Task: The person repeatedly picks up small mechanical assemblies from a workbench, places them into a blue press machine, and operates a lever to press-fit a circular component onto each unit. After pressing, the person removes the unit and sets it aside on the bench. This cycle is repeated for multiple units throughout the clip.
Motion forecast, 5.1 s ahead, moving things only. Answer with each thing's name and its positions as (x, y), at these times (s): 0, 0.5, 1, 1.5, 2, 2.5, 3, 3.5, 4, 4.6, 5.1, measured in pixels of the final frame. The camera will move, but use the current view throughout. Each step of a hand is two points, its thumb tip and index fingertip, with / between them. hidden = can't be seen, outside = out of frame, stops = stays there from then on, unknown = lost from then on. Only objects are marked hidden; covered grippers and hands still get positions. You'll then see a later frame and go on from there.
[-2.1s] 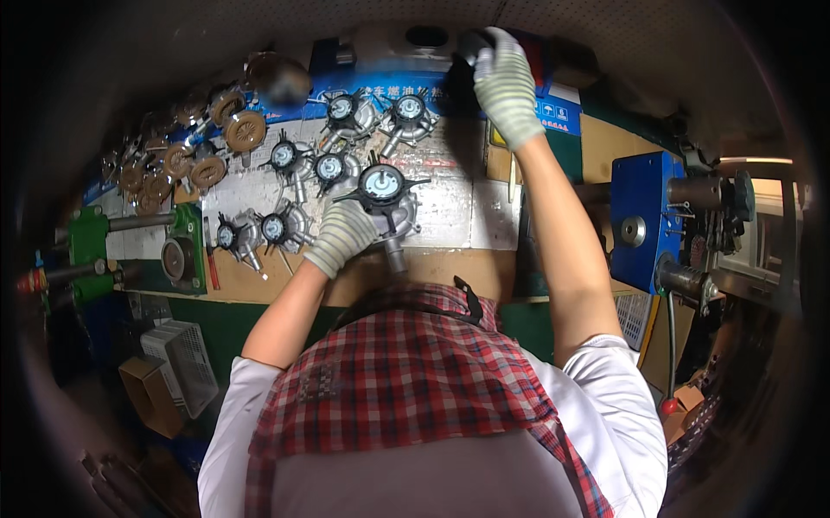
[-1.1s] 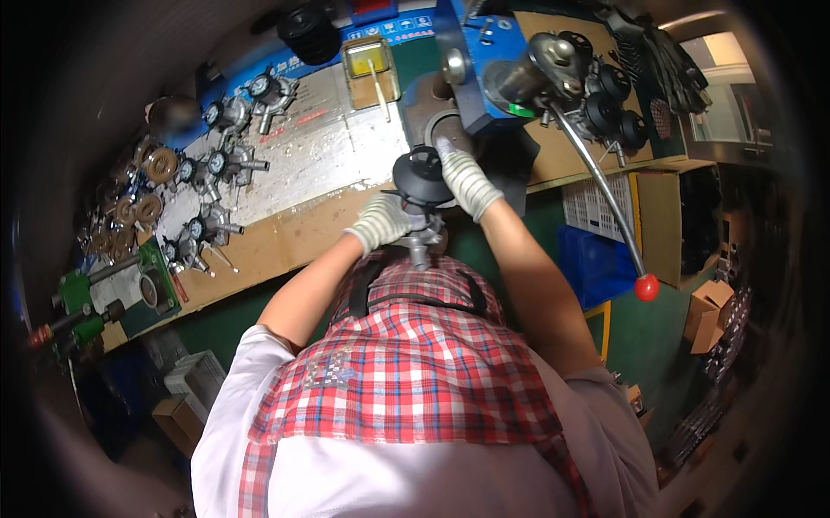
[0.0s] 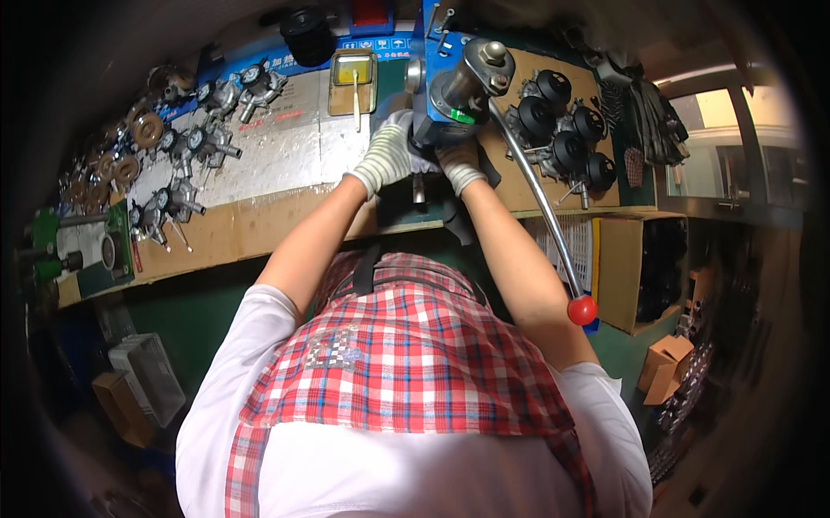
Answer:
metal blower motor assembly: (420, 161) (419, 165) (419, 164) (418, 165) (416, 166) (416, 169) (422, 165) (367, 181) (290, 134) (268, 130) (268, 130)
black plastic impeller: (423, 140) (421, 137) (422, 136) (422, 138) (420, 149) (418, 152) (427, 147) (374, 156) (309, 152) (279, 193) (283, 182)
press lever with red knob: (539, 201) (525, 203) (500, 185) (485, 169) (472, 158) (467, 154) (494, 172) (537, 202) stops
left hand: (433, 166)/(413, 111) (431, 157)/(418, 113) (433, 154)/(419, 112) (427, 160)/(414, 114) (397, 134)/(393, 135) (390, 126)/(399, 135) (416, 124)/(413, 122) (360, 138)/(351, 151) (292, 163)/(284, 142) (241, 136)/(290, 135) (254, 148)/(287, 118)
right hand: (431, 136)/(439, 126) (533, 251)/(545, 219) (496, 220)/(508, 219) (475, 198)/(486, 201) (465, 182)/(475, 181) (465, 181)/(474, 181) (491, 233)/(505, 214) (455, 201)/(443, 196) (300, 160)/(329, 134) (284, 206)/(306, 154) (288, 227)/(347, 125)

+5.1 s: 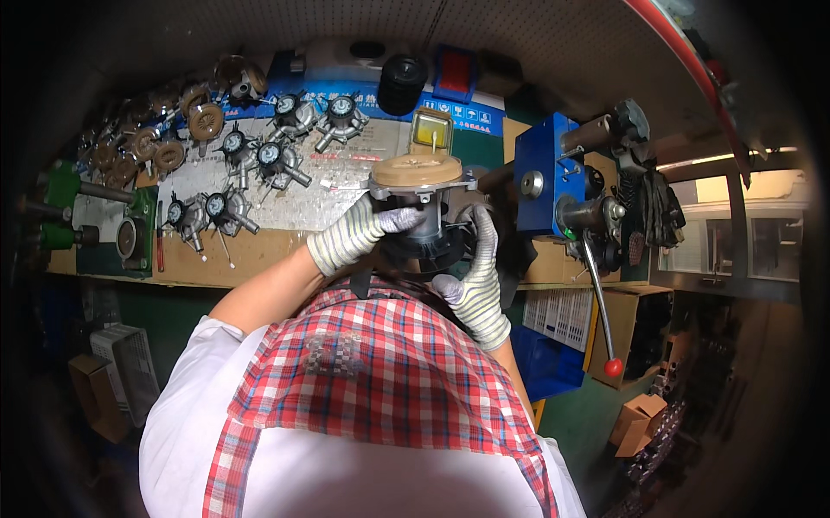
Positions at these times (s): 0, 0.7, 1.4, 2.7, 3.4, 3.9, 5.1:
metal blower motor assembly: (418, 194) (494, 265) (557, 233) hidden hidden hidden hidden
black plastic impeller: (425, 247) (538, 289) (578, 228) hidden hidden hidden hidden
metal blower motor assembly: (279, 162) (279, 162) (279, 162) (347, 236) (365, 201) (366, 202) (330, 186)
black plastic impeller: hidden hidden hidden (404, 70) (404, 70) (404, 70) (401, 94)
small oil brush: (433, 140) (433, 140) hidden (436, 147) (398, 175) (402, 179) hidden
left hand: (422, 214)/(429, 186) (480, 262)/(483, 290) (319, 253)/(324, 253) (345, 256)/(345, 215) (379, 207)/(376, 211) (379, 217)/(366, 215) (344, 190)/(328, 162)
right hand: (427, 289)/(480, 210) (530, 274)/(530, 262) (586, 228)/(581, 225) (432, 161)/(441, 168) (421, 176)/(416, 164) (412, 182)/(410, 193) (430, 85)/(426, 77)

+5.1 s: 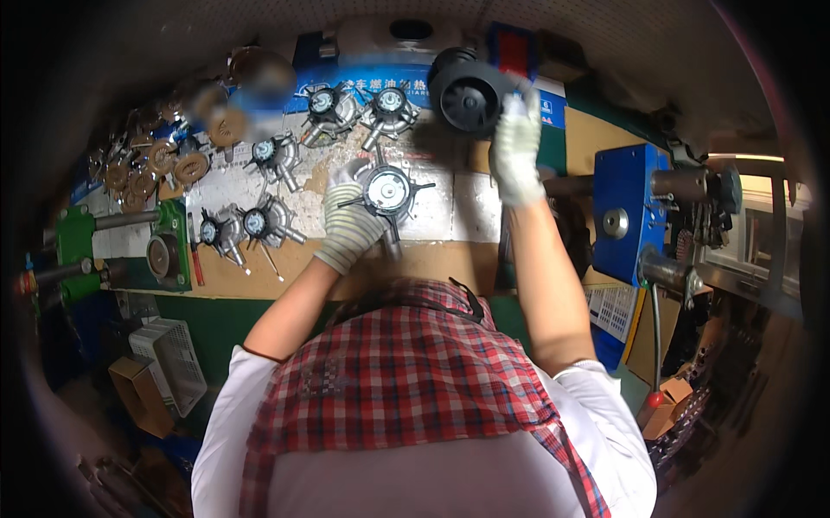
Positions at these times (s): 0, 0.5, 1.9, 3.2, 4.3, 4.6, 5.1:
press lever with red knob: (656, 337) (656, 337) (656, 337) (604, 275) (658, 339) stops
metal blower motor assembly: (386, 201) (463, 260) (537, 235) (540, 238) (514, 251) (506, 271) (488, 235)
black plastic impeller: (472, 100) (496, 254) (549, 221) (555, 220) (531, 238) (522, 271) (487, 304)
left hand: (404, 204)/(382, 172) (476, 240)/(467, 208) (557, 254)/(558, 197) (558, 245)/(555, 199) (536, 232)/(515, 224) (525, 286)/(501, 253) (466, 270)/(471, 252)
right hand: (505, 90)/(498, 76) (528, 227)/(517, 216) (558, 212)/(561, 212) (589, 293)/(588, 294) (648, 353)/(622, 317) (543, 297)/(538, 266) (493, 320)/(525, 296)

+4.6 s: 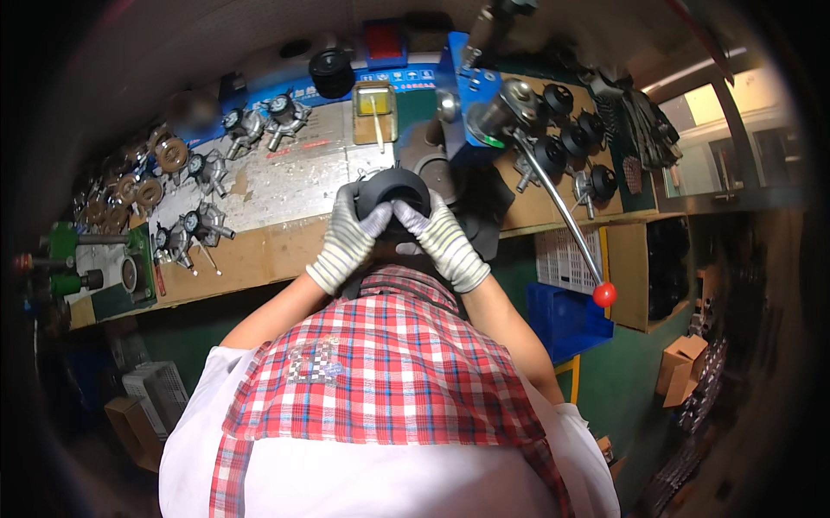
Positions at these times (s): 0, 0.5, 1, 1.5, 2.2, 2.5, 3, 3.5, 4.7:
metal blower motor assembly: (386, 207) (341, 166) (323, 173) (446, 206) (571, 207) (571, 207) hidden hidden hidden
black plastic impeller: (393, 198) (345, 221) (325, 222) (467, 220) (582, 198) (582, 198) hidden hidden hidden
small oil brush: (377, 124) (377, 124) (377, 124) (377, 124) (377, 124) (377, 124) (377, 124) (378, 118) (340, 159)
metal blower motor assembly: (205, 224) (205, 224) (205, 224) (205, 224) (205, 224) (207, 224) (232, 221) (328, 232) (307, 193)
left hand: (388, 204)/(368, 186) (293, 178)/(319, 179) (290, 186)/(313, 157) (341, 200)/(356, 214) (263, 198)/(248, 184) (211, 224)/(194, 216) (239, 222)/(223, 209) (313, 246)/(302, 210) (315, 186)/(326, 192)
right hand: (401, 204)/(409, 190) (343, 230)/(352, 188) (338, 222)/(323, 206) (473, 217)/(486, 206) (582, 208)/(598, 213) (497, 242)/(495, 244) (371, 175)/(376, 178) (379, 122)/(393, 125) (351, 155)/(354, 167)

